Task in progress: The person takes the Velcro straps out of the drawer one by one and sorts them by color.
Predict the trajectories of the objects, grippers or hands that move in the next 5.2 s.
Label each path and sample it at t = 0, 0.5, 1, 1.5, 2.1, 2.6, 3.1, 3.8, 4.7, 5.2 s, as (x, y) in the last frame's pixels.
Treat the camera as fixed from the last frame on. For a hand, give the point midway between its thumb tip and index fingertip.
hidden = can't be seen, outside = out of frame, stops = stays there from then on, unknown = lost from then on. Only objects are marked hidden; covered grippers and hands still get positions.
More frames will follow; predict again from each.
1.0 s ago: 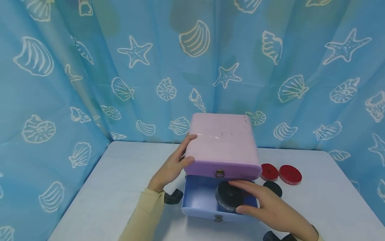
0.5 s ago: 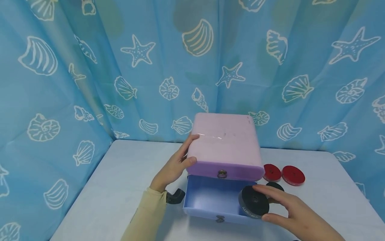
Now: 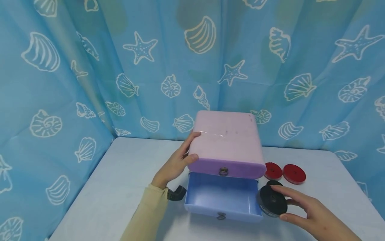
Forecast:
large black Velcro roll: (273, 200) (278, 199) (285, 195) (290, 190) (298, 189) (299, 191) stops
right hand: (274, 195) (280, 196) (285, 193) (291, 190) (297, 188) (298, 190) (296, 191) (299, 189) (292, 177) (276, 187)

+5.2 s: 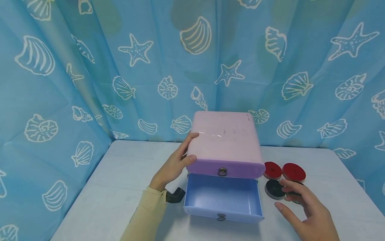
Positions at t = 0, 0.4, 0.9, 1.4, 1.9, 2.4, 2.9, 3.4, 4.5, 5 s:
blue drawer: (223, 199) (223, 199) (223, 199) (223, 199) (223, 199) (223, 199) (223, 199) (223, 199) (223, 190) (223, 187)
right hand: (275, 187) (264, 198) (249, 215) (236, 228) (230, 230) (226, 228) (222, 221) (221, 219) (221, 205) (222, 198)

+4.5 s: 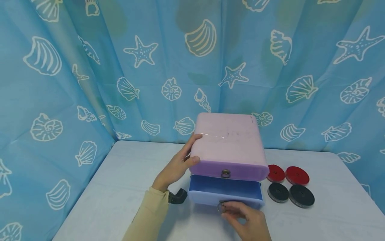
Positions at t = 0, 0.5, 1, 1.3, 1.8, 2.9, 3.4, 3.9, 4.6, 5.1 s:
blue drawer: (226, 192) (226, 189) (226, 187) (226, 185) stops
right hand: (224, 207) (225, 200) (225, 195) (225, 192) (225, 190) (223, 188) (222, 187) (224, 189) (227, 196) (225, 198)

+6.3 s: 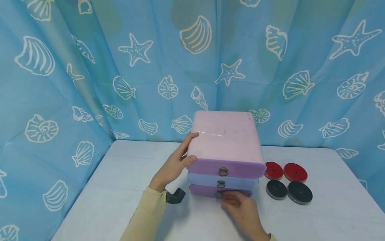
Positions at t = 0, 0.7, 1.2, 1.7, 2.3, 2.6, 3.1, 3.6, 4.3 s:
purple drawer: (221, 192) (221, 192) (221, 193) (221, 195) (220, 199) (221, 202) (222, 205) (222, 207) hidden
right hand: (224, 196) (222, 195) (222, 198) (222, 201) (223, 210) (223, 217) (224, 224) (223, 228) unknown

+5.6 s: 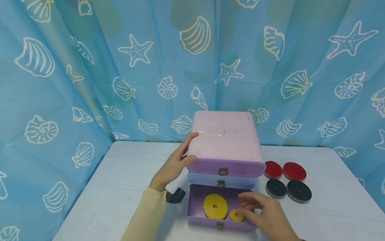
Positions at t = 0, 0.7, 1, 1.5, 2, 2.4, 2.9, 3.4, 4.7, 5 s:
small yellow Velcro roll: (237, 216) (237, 216) (237, 216) (237, 216) (236, 214) (234, 212) (237, 207) (243, 205) (270, 206) (273, 205)
right hand: (239, 201) (234, 203) (233, 207) (234, 208) (235, 212) (235, 210) (238, 208) (243, 204) (270, 203) (273, 203)

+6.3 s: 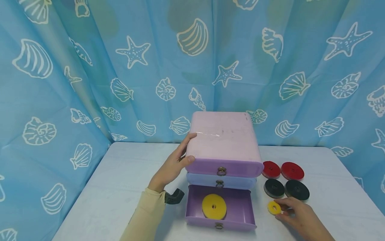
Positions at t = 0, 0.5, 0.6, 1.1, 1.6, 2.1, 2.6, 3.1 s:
right hand: (273, 206) (273, 206) (274, 206) (272, 203) (264, 200) (244, 198) (228, 202) (218, 204)

